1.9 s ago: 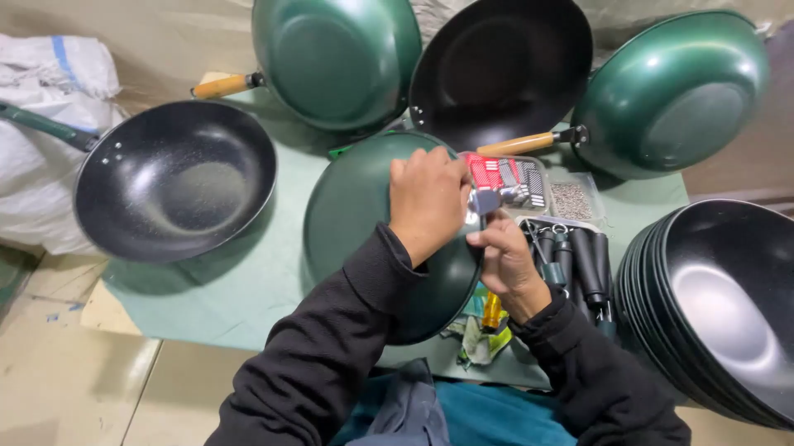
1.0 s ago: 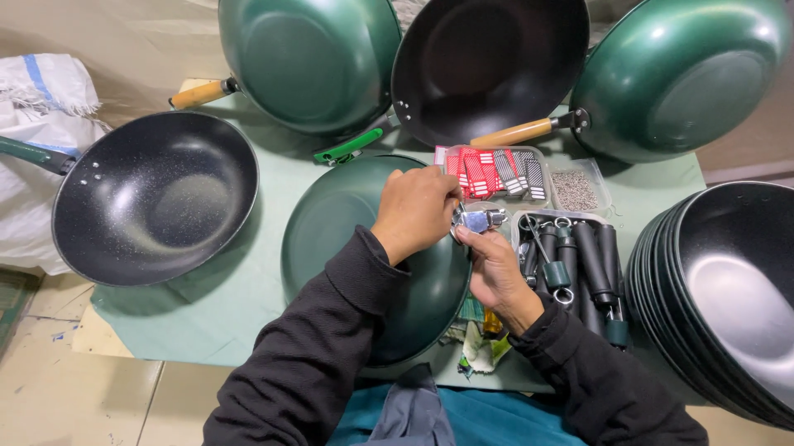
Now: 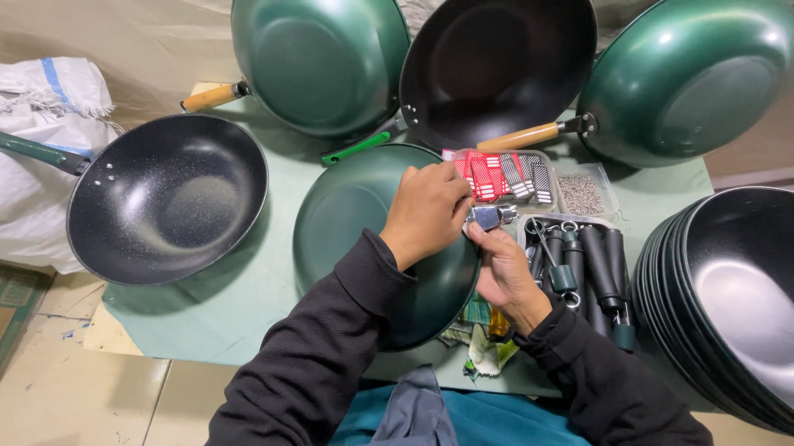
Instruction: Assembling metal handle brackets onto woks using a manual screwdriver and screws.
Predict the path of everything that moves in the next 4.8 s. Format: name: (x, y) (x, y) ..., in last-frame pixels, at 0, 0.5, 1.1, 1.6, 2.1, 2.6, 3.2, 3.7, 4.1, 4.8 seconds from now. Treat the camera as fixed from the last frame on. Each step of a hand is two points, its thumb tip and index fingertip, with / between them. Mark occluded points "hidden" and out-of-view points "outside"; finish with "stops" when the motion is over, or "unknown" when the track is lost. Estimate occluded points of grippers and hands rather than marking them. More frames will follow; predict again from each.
green wok with black interior: (385, 245) (386, 228) (384, 230) stops
left hand: (468, 200)/(465, 198) (473, 213)/(470, 202) (470, 209)/(466, 206) (474, 215)/(466, 205) (468, 209)/(464, 207) (470, 211)/(466, 206) (474, 216)/(464, 205) (466, 208)/(461, 208) stops

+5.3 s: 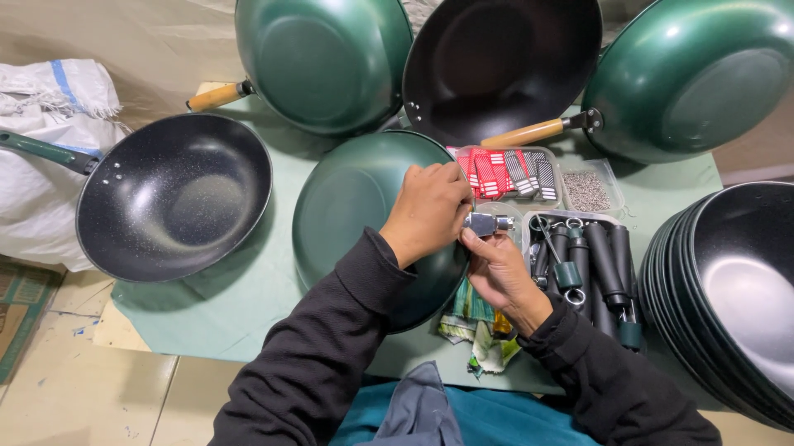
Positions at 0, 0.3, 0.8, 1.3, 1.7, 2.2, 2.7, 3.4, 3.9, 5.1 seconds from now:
green wok with black interior: (382, 230) (381, 232) (380, 233) (380, 232) (379, 232) (379, 233) (379, 232) (378, 232) (373, 219) (343, 246)
metal handle bracket: (486, 224) (487, 226) (484, 225) (481, 225) (483, 223) (480, 222) (479, 221) (479, 219) (461, 208) (229, 285)
left hand: (466, 206)/(460, 206) (467, 212)/(461, 208) (467, 210)/(459, 207) (461, 205)/(459, 205) (464, 210)/(460, 208) (459, 196)/(460, 198) (459, 203)/(457, 203) (458, 206)/(453, 202) (436, 184)/(438, 189) (259, 290)/(252, 271)
right hand: (465, 234)/(461, 219) (463, 233)/(458, 216) (460, 232)/(456, 214) (459, 230)/(457, 210) (459, 233)/(457, 215) (463, 241)/(466, 223) (488, 215)/(467, 214) (454, 230)/(456, 206) (439, 225)/(441, 202) (250, 300)/(253, 273)

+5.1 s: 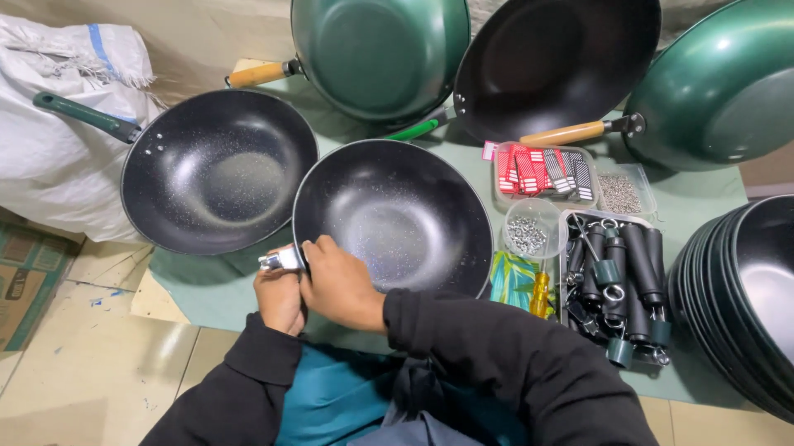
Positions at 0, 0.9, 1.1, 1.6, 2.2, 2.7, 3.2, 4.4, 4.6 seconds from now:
green wok with black interior: (393, 229) (409, 232) (407, 229) (399, 230) (408, 230) (410, 232) (415, 233) (421, 234) (422, 235)
metal handle bracket: (282, 260) (297, 247) (295, 243) (289, 244) (298, 247) (299, 245) (304, 242) stops
left hand: (305, 268)/(301, 248) (316, 250)/(316, 244) (305, 255)/(312, 243) (306, 261)/(311, 249) (317, 258)/(320, 243) (318, 258)/(322, 246) (323, 256)/(327, 246) stops
right hand: (308, 275)/(309, 249) (394, 232)/(387, 225) (494, 186)/(491, 181) (513, 224)/(514, 220) (521, 219)/(527, 219) (522, 222)/(526, 223) (525, 214)/(530, 219) (328, 250)/(332, 253) (328, 255)/(331, 258)

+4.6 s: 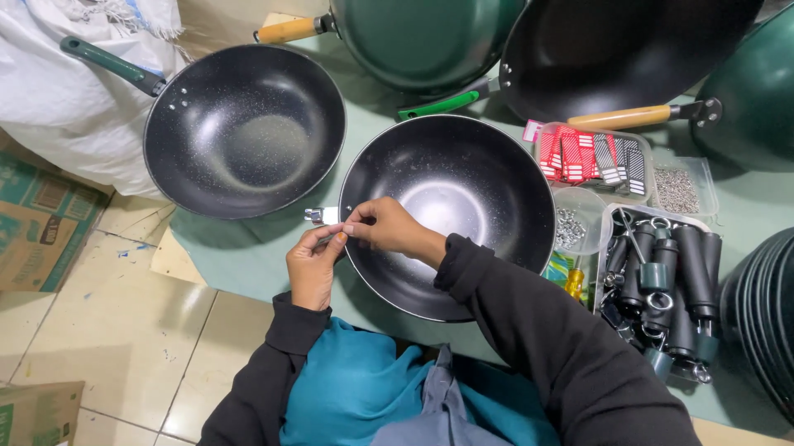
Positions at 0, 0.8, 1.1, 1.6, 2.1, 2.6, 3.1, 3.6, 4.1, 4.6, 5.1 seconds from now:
small silver screw: (344, 225) (362, 220) (360, 220) (363, 223) (362, 223) (360, 226) (361, 227) (361, 228) (358, 219) stops
right hand: (346, 229)/(348, 233) (363, 220)/(364, 221) (361, 221)/(363, 221) (363, 224)/(364, 223) (362, 225)/(363, 220) (361, 226)/(362, 223) (362, 227)/(362, 224) (362, 227)/(362, 224) (360, 215)/(359, 213) stops

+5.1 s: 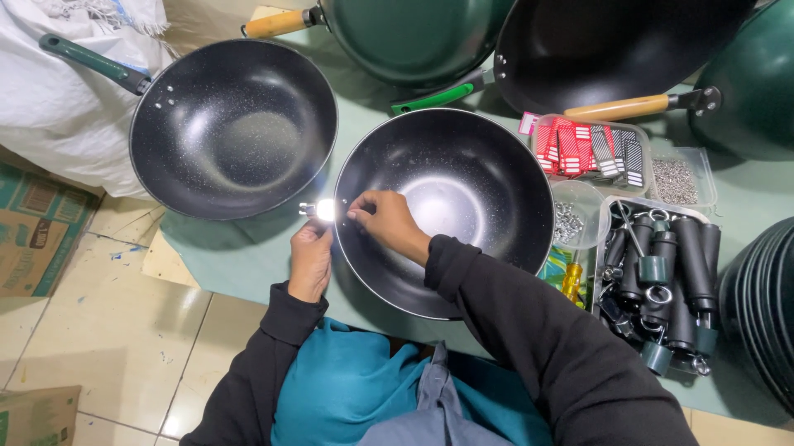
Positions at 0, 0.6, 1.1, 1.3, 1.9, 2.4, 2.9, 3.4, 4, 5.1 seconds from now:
green wok with black interior: (444, 213) (443, 213) (444, 213) (444, 213) (441, 213) (442, 212) (443, 212) (443, 211) (433, 214) (488, 184)
metal handle bracket: (320, 209) (319, 211) (320, 210) (321, 210) (319, 211) (318, 211) (318, 210) (322, 212) (310, 214) (611, 147)
left hand: (343, 218)/(340, 214) (339, 218)/(334, 220) (345, 221)/(337, 217) (343, 219)/(336, 215) (346, 213)/(338, 212) (348, 215)/(339, 213) (347, 217)/(338, 213) (347, 218)/(348, 224) (331, 230)/(330, 230) (582, 144)/(579, 139)
right hand: (351, 213)/(351, 212) (339, 266)/(352, 214) (341, 265)/(352, 215) (342, 265)/(351, 215) (341, 266)/(351, 215) (341, 263)/(350, 214) (342, 264)/(351, 215) (342, 258)/(355, 217) (349, 258)/(348, 219) (568, 192)/(567, 174)

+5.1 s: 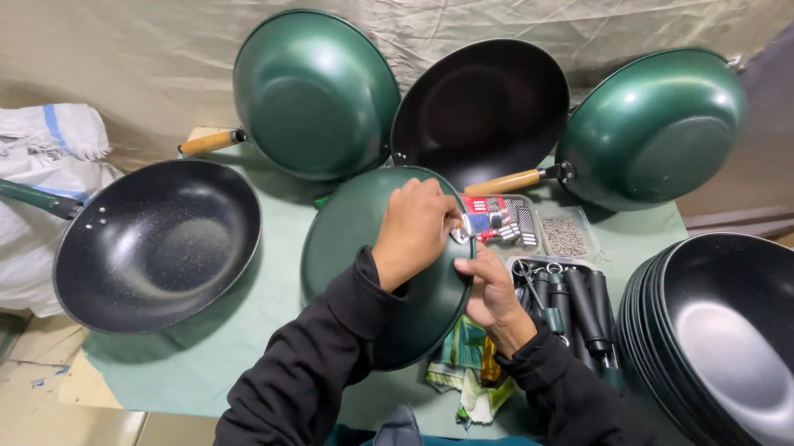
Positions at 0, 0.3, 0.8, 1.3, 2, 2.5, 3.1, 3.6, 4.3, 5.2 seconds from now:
right hand: (456, 264)/(453, 249) (462, 251)/(457, 255) stops

